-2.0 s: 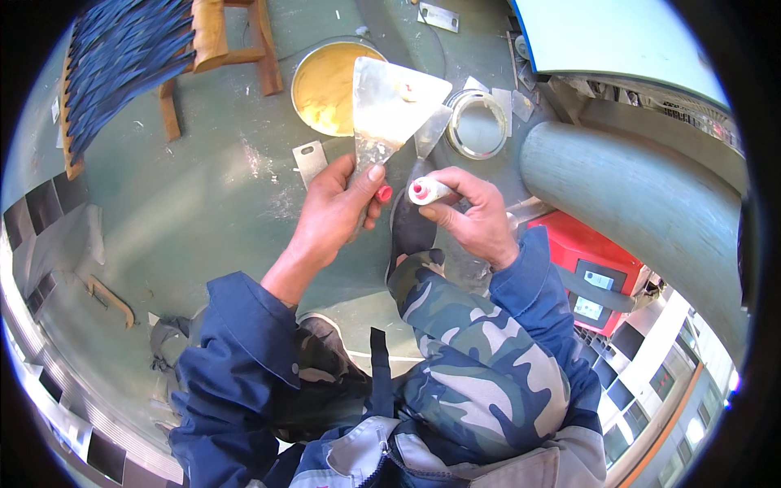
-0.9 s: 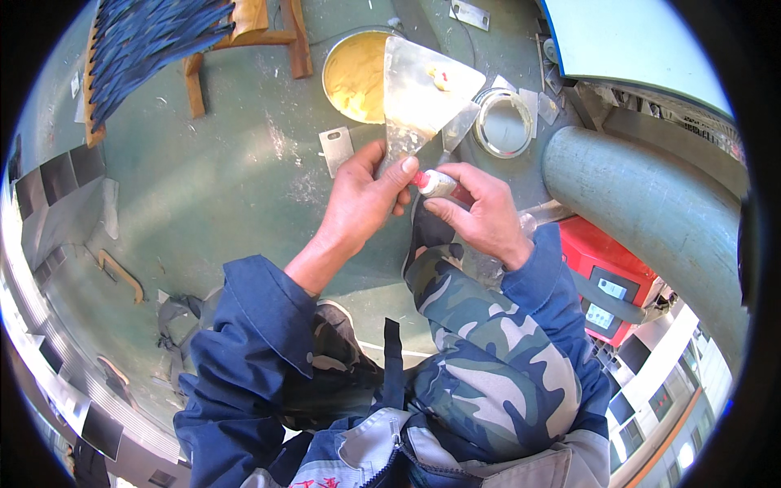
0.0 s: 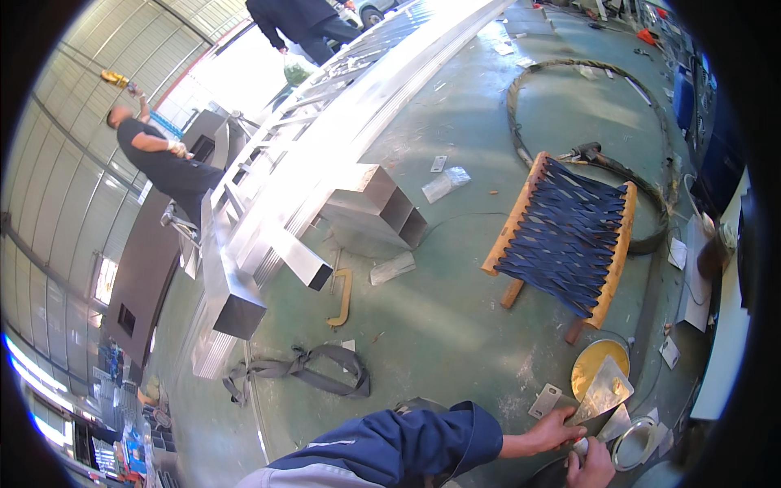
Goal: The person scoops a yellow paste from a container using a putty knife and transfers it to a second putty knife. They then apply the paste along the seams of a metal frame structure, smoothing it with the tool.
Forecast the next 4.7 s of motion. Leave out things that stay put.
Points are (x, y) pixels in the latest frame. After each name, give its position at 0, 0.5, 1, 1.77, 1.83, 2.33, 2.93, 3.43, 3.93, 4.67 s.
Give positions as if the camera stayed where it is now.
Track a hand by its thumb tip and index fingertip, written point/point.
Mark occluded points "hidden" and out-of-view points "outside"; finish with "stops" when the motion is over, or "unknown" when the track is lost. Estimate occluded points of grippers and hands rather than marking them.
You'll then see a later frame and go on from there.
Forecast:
white hardener tube: (581, 448) (576, 448) (569, 469) (571, 459) (571, 459) (572, 462) (576, 458) (572, 467) (641, 446) (644, 441)
small red tube cap: hidden hidden hidden hidden hidden hidden (578, 439) (618, 437) (648, 432) (657, 427)
left hand: (584, 430)/(577, 427) (581, 430)/(575, 418) (578, 439)/(583, 428) (573, 441)/(576, 433) (573, 440)/(575, 432) (577, 440)/(579, 430) (579, 437)/(580, 428) (575, 437)/(573, 434) (572, 426)/(572, 420) (570, 414)/(570, 417)
right hand: (573, 454)/(586, 440) (570, 453)/(582, 442) (582, 451)/(568, 452) (563, 458)/(581, 447) (563, 457)/(581, 448) (580, 455)/(573, 453) (570, 460)/(587, 447) (576, 457)/(558, 459) (627, 450)/(641, 446) (592, 448)/(618, 443)

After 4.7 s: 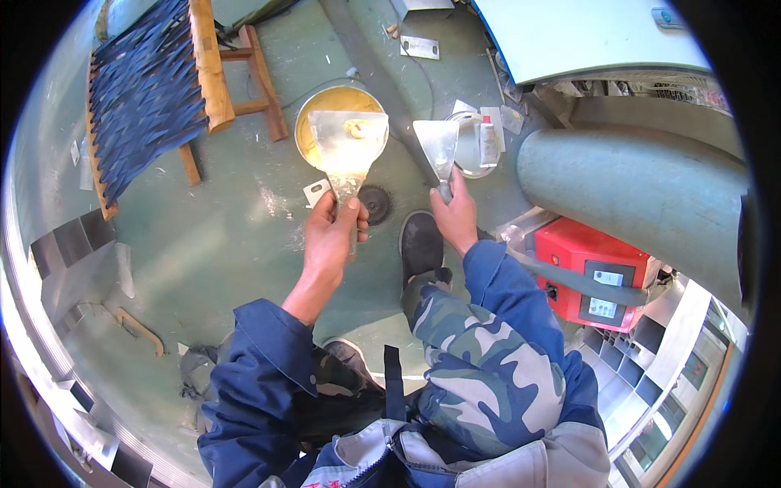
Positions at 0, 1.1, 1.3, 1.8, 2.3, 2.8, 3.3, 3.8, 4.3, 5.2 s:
wide metal putty knife: (348, 156) (367, 162) (368, 163) (381, 171) (378, 173) (377, 172) (378, 170) (380, 171) (375, 171) (383, 170)
smaller metal putty knife: (439, 156) (395, 152) (396, 154) (404, 156) (409, 166) (411, 164) (413, 166) (414, 163) (403, 173) (405, 170)
left hand: (354, 199)/(359, 199) (373, 210)/(377, 208) (374, 210)/(376, 206) (375, 218)/(372, 209) (376, 214)/(377, 219) (374, 215)/(377, 221) (376, 216)/(378, 223) (378, 217)/(381, 222) (377, 216)/(381, 220) (391, 209)/(377, 195)
right hand: (430, 190)/(453, 162) (449, 189)/(430, 158) (449, 189)/(431, 159) (470, 171)/(441, 150) (470, 189)/(441, 163) (465, 191)/(442, 163) (466, 195)/(443, 167) (463, 192)/(440, 165) (462, 198)/(437, 172) (472, 193)/(444, 167)

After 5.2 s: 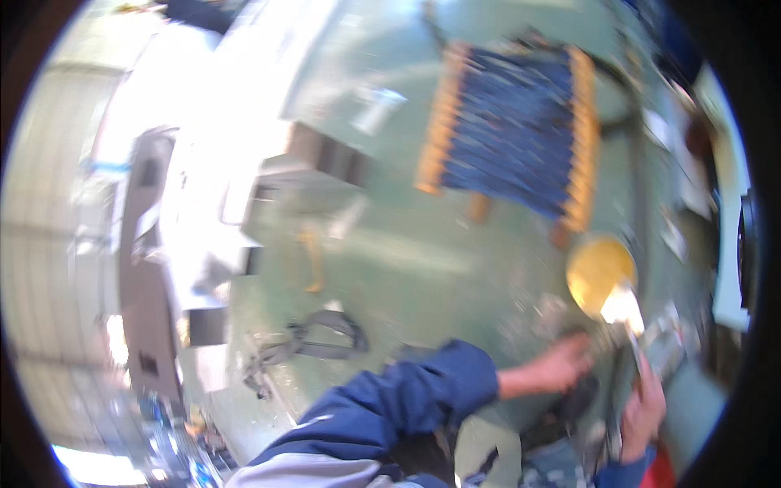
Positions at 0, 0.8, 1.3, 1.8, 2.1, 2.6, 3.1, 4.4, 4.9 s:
smaller metal putty knife: (635, 344) (641, 350) (644, 350) (636, 351) (658, 351) (658, 343) (648, 346) (648, 344) (657, 346)
left hand: (594, 358)/(591, 339) (594, 357)/(597, 353) (594, 363)/(599, 352) (588, 352)/(588, 345) (586, 360)/(583, 362) (586, 362)/(586, 363) (587, 360)/(583, 363) (587, 366)/(585, 368) (587, 366)/(585, 370)
right hand: (645, 386)/(644, 354) (642, 385)/(646, 356) (644, 384)/(648, 357) (643, 377)/(643, 350) (651, 383)/(644, 387) (649, 371)/(641, 384) (645, 377)/(640, 389) (644, 377)/(640, 391) (649, 376)/(646, 388)

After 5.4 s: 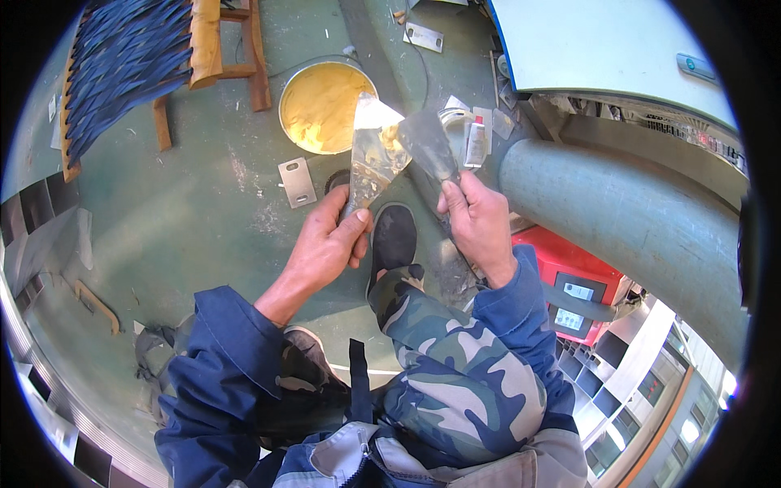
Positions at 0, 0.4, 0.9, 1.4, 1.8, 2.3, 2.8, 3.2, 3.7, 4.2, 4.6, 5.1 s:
smaller metal putty knife: (432, 149) (433, 155) (440, 157) (445, 157) (463, 149) (444, 158) (451, 149) (444, 147) (408, 158) (410, 172) (439, 160) (430, 158)
right hand: (447, 185)/(453, 198) (454, 188)/(455, 190) (451, 195)/(454, 201) (462, 193)/(460, 183) (471, 185)/(470, 187) (449, 193)/(449, 207) (457, 186)/(456, 200) (455, 183)/(455, 169) (449, 195)/(431, 162) (453, 204)/(437, 170) (461, 196)/(450, 167) (449, 195)/(439, 170)

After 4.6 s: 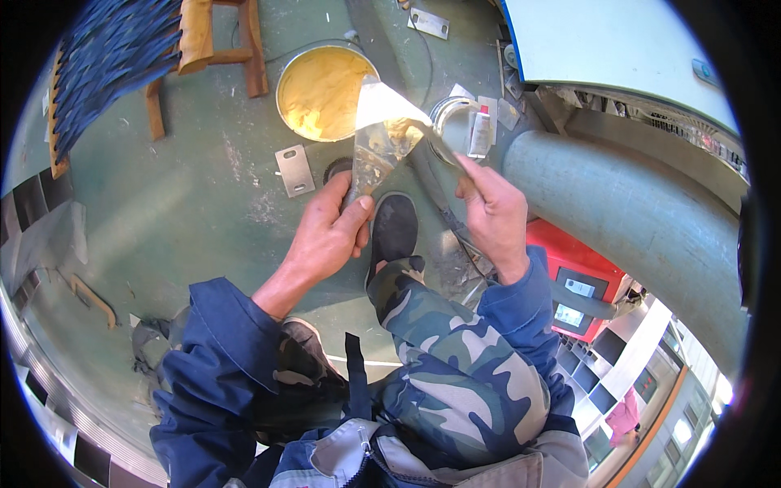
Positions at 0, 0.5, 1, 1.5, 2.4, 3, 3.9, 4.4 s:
smaller metal putty knife: (443, 149) (433, 147) (433, 153) (445, 147) (433, 171) (458, 154) (470, 147) (457, 145)
right hand: (464, 187)/(454, 156) (452, 186)/(443, 159) (454, 188)/(446, 163) (463, 187)/(456, 159) (465, 200)/(452, 169) (490, 182)/(477, 152) (470, 181)/(456, 188) (466, 180)/(452, 188)

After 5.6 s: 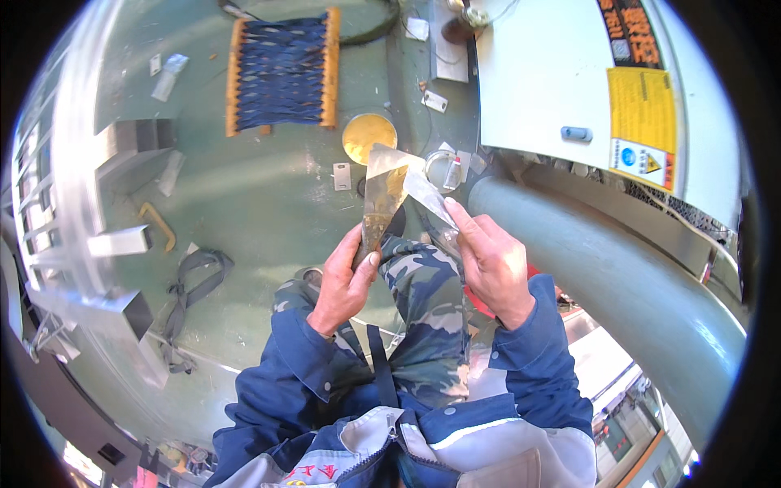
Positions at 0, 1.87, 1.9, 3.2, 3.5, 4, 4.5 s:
wide metal putty knife: (384, 195) outside outside outside outside outside outside
smaller metal putty knife: (431, 199) hidden hidden outside outside outside outside
left hand: (375, 256)/(372, 224) outside outside outside outside outside outside

